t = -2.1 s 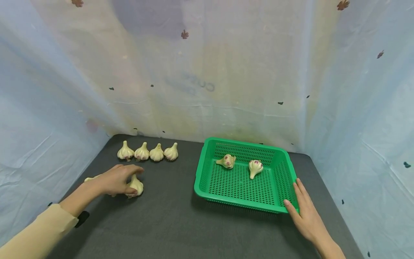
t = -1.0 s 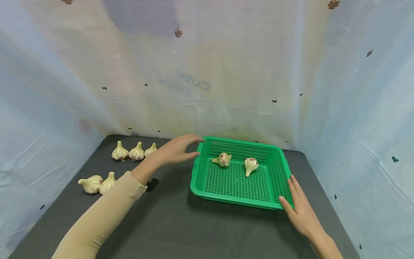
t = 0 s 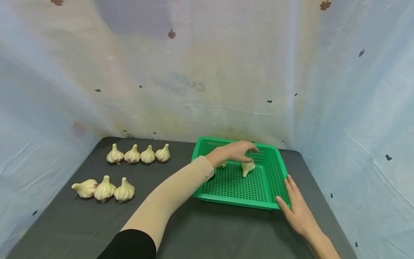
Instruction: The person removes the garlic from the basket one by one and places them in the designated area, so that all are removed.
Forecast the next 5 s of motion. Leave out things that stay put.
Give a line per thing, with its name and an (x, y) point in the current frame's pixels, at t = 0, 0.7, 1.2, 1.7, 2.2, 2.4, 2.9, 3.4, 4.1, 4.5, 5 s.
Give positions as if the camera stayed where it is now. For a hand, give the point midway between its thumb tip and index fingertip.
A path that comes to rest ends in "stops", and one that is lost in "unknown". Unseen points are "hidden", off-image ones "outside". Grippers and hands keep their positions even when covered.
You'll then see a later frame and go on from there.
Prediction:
white garlic bulb: (248, 166) (245, 166) (246, 167) (242, 167) (244, 158) (242, 156) (229, 151) (207, 152) (169, 166) (150, 170) (147, 181)
left hand: (253, 158) (248, 170) (246, 167) (244, 169) (244, 161) (244, 158) (230, 152) (208, 151) (168, 164) (149, 169) (146, 180)

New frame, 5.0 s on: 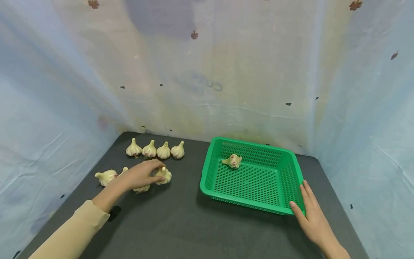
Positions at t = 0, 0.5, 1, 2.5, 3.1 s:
white garlic bulb: (163, 176) (160, 184) (162, 184) hidden (156, 183)
left hand: (162, 175) (161, 182) (162, 183) (216, 157) (245, 141)

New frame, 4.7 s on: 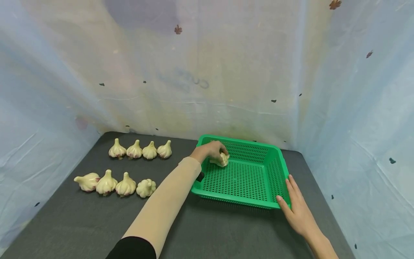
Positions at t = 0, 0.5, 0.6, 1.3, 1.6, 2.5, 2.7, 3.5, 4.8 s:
purple-streaked garlic bulb: (222, 159) (226, 155) (226, 153) (233, 143) (233, 141) (205, 137) (192, 138) (161, 156) (165, 185)
left hand: (224, 160) (227, 154) (228, 153) (234, 141) (234, 139) (202, 136) (190, 137) (162, 156) (166, 188)

